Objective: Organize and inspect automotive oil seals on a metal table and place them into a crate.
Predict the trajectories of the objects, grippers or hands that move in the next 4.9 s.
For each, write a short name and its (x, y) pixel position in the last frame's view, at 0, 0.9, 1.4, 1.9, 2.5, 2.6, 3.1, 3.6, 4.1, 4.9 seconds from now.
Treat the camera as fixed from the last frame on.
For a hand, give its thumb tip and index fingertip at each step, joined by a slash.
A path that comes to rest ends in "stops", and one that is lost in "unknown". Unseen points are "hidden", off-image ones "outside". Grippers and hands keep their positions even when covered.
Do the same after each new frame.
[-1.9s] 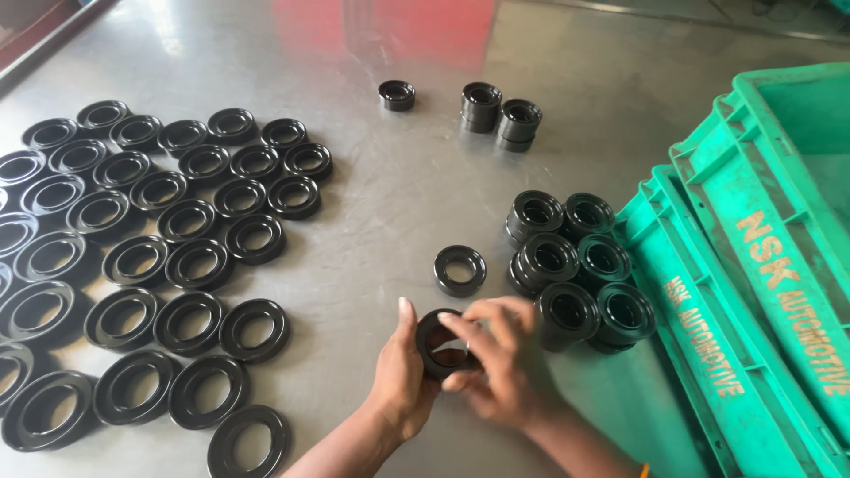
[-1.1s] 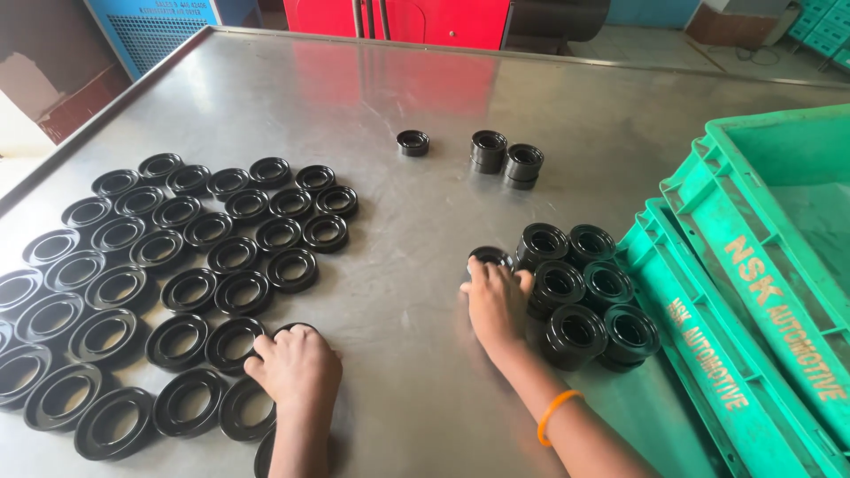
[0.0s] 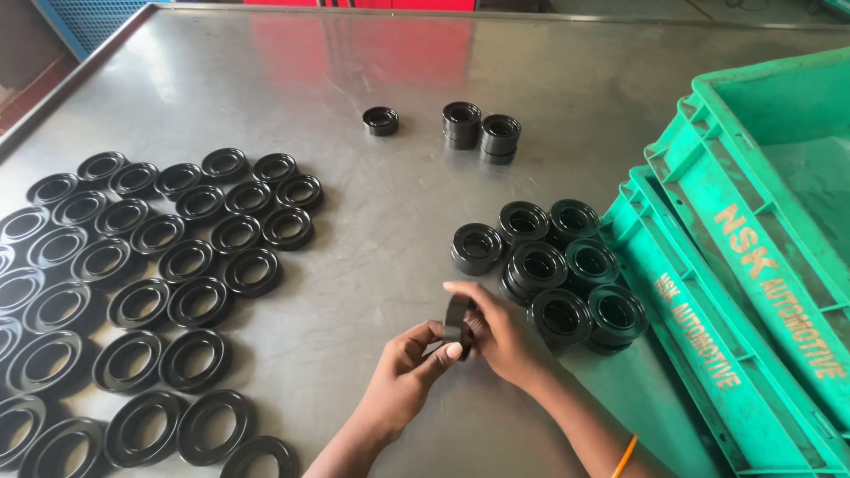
black oil seal: (458, 323) (448, 321) (402, 328) (402, 317) (482, 233) stops
black oil seal: (252, 270) (252, 270) (252, 270) (252, 270) (272, 291) (294, 302) (462, 335) (459, 327) (459, 332) (422, 328)
left hand: (461, 349)/(465, 346) (454, 343)/(459, 346) (363, 301)/(416, 299) (367, 287)/(412, 297) (304, 302)/(289, 288) (317, 310)/(308, 305) (471, 352)/(473, 349) (470, 355)/(466, 348) (447, 334)/(461, 337) (378, 298)/(429, 308)
right hand: (461, 324)/(444, 304) (452, 332)/(437, 302) (425, 348)/(418, 318) (405, 356)/(382, 322) (464, 253)/(465, 225) (458, 266)/(460, 233) (463, 328)/(452, 296) (461, 326)/(450, 299) (465, 324)/(448, 304) (419, 371)/(404, 328)

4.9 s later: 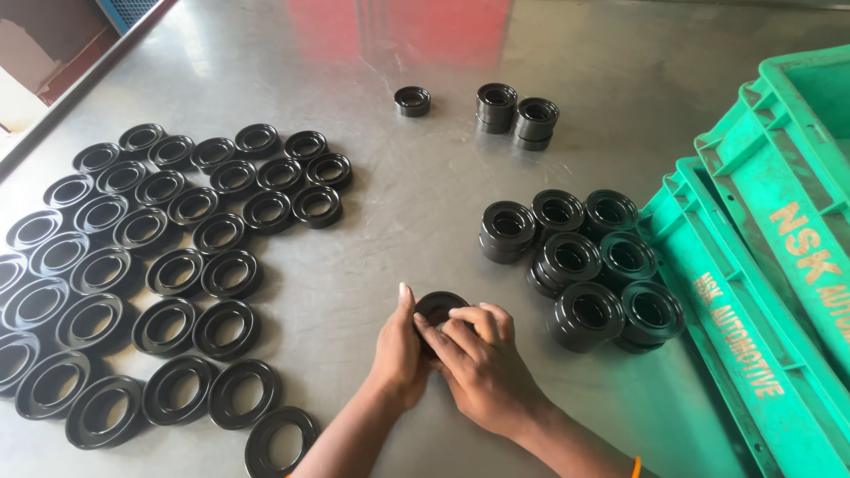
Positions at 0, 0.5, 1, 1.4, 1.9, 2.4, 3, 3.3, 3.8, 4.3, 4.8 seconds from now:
black oil seal: (441, 320) (486, 296) (506, 285) (506, 285) (506, 285) (506, 285) (506, 285) (506, 285) (506, 285) (506, 285) hidden
black oil seal: (282, 442) (250, 435) (438, 323) (489, 326) (485, 321) (486, 326) (487, 325) (480, 329) (439, 322) (473, 292) (498, 285)
black oil seal: (226, 329) (226, 329) (226, 329) (226, 329) (226, 329) (226, 329) (226, 329) (226, 329) (226, 329) (226, 329) (299, 297)
left hand: (397, 288)/(448, 301) (284, 418)/(241, 405) (426, 331)/(424, 329) (489, 350)/(492, 334) (487, 351)/(491, 340) (491, 359)/(493, 345) (488, 355)/(494, 344) (466, 333)/(484, 334) (390, 297)/(452, 297) (338, 286)/(329, 287) (318, 313)/(302, 306)
right hand: (436, 363)/(423, 319) (475, 327)/(470, 300) (465, 319)/(459, 287) (490, 314)/(483, 288) (492, 323)/(475, 298) (495, 328)/(474, 291) (489, 320)/(476, 287) (482, 319)/(470, 297) (453, 350)/(453, 324) (453, 337)/(447, 309) (471, 314)/(484, 293)

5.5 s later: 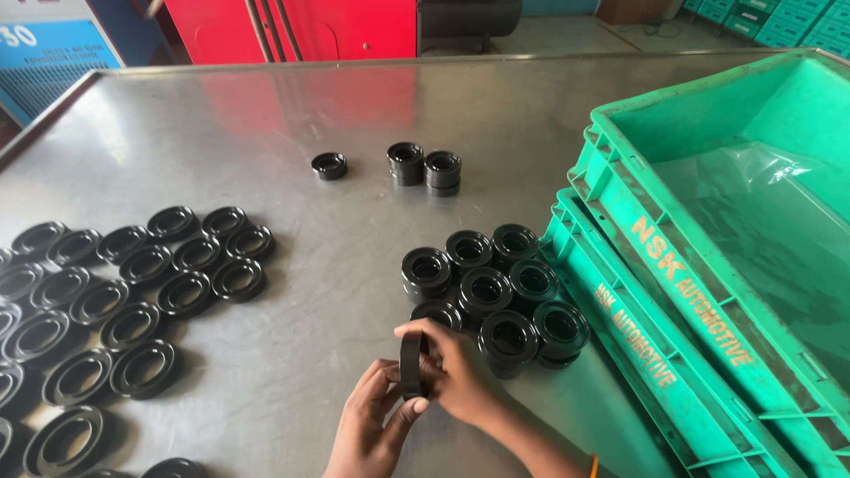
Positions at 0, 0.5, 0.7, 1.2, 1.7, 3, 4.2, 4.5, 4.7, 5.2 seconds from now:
black oil seal: (413, 365) (393, 368) (391, 363) (385, 376) (350, 370) (439, 315) stops
black oil seal: (145, 368) (145, 368) (145, 368) (145, 368) (145, 368) (321, 344) (400, 376) (401, 376) (399, 366) (370, 371)
left hand: (426, 404)/(421, 381) (423, 401)/(420, 384) (415, 396)/(417, 380) (394, 377)/(408, 376) (306, 351)/(370, 338) (320, 347)/(313, 344) (415, 403)/(414, 387) (414, 400)/(416, 388) (410, 399)/(412, 387) (327, 353)/(385, 349)
right hand: (414, 361)/(401, 336) (415, 357)/(395, 332) (420, 356)/(399, 331) (412, 359)/(385, 333) (380, 402)/(371, 377) (421, 349)/(417, 304) (414, 362)/(391, 336) (416, 367)/(393, 339) (417, 367)/(398, 334) (388, 384)/(383, 353)

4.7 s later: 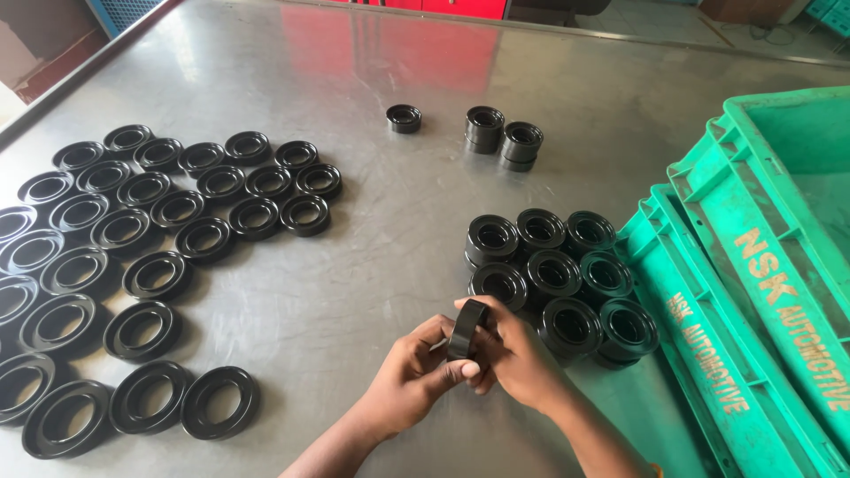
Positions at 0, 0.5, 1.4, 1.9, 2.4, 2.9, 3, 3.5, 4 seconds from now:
black oil seal: (466, 331) (431, 330) (472, 354) (487, 367) (498, 362) (509, 358) stops
black oil seal: (218, 402) (218, 402) (218, 402) (228, 399) (448, 387) (448, 396) (445, 389) (440, 398) (386, 396)
left hand: (474, 365)/(474, 354) (387, 302)/(443, 311) (413, 319)/(409, 318) (271, 418)/(237, 398) (446, 413)/(449, 409) (451, 425)/(450, 409) (450, 425)/(448, 408) (428, 402)/(450, 387) (330, 361)/(401, 343)
right hand: (474, 335)/(461, 298) (445, 346)/(443, 314) (446, 382)/(446, 350) (452, 367)/(462, 337) (452, 364)/(432, 343) (450, 375)/(436, 348) (450, 373)/(436, 343) (450, 380)/(426, 356) (408, 437)/(396, 407)

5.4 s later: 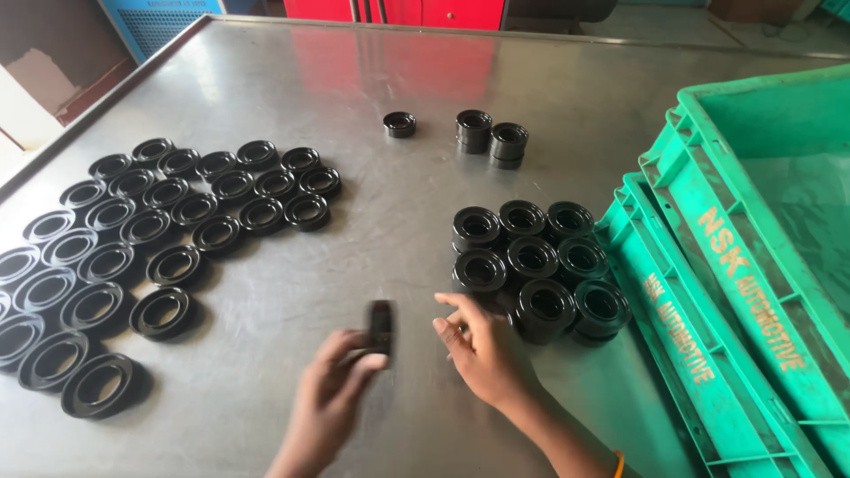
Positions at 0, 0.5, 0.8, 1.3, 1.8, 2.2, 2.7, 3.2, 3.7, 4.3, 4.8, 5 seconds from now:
black oil seal: hidden hidden hidden hidden hidden hidden hidden hidden (578, 379) (833, 308) outside hidden
black oil seal: (494, 311) (494, 311) (494, 311) (494, 311) (494, 311) (494, 311) (519, 329) (551, 353) (592, 384) outside outside hidden
black oil seal: (381, 332) (442, 330) (435, 333) (426, 338) (385, 343) (397, 343) (480, 304) (485, 307) (627, 391) outside outside (809, 330)
left hand: (375, 357)/(373, 344) (452, 365)/(453, 352) (447, 367)/(448, 352) (430, 357)/(446, 341) (335, 324)/(401, 310) (353, 322)/(414, 327) (419, 336)/(430, 334) (441, 355)/(441, 343) (452, 315)/(464, 256) (465, 285)/(498, 268) (477, 289)/(515, 265) (475, 301)/(516, 256)
right hand: (440, 321)/(446, 297) (449, 330)/(437, 300) (451, 332)/(431, 304) (445, 337)/(415, 308) (405, 380)/(390, 353) (394, 397)/(372, 351) (452, 332)/(451, 301) (453, 336)/(448, 281) (581, 427)/(591, 351) outside outside unknown

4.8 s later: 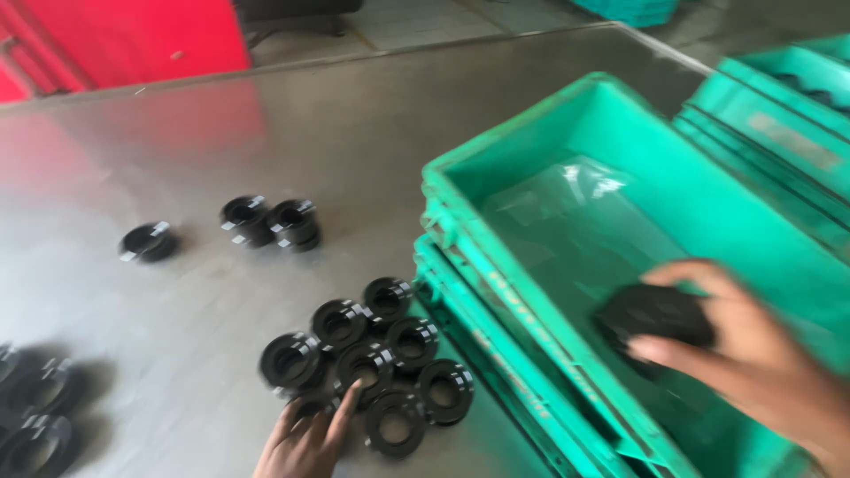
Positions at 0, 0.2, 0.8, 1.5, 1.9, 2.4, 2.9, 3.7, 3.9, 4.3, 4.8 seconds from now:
black oil seal: (685, 323) (606, 363) outside outside stops
left hand: (324, 432)/(352, 385) (323, 459)/(344, 387) outside outside outside outside outside outside outside outside outside

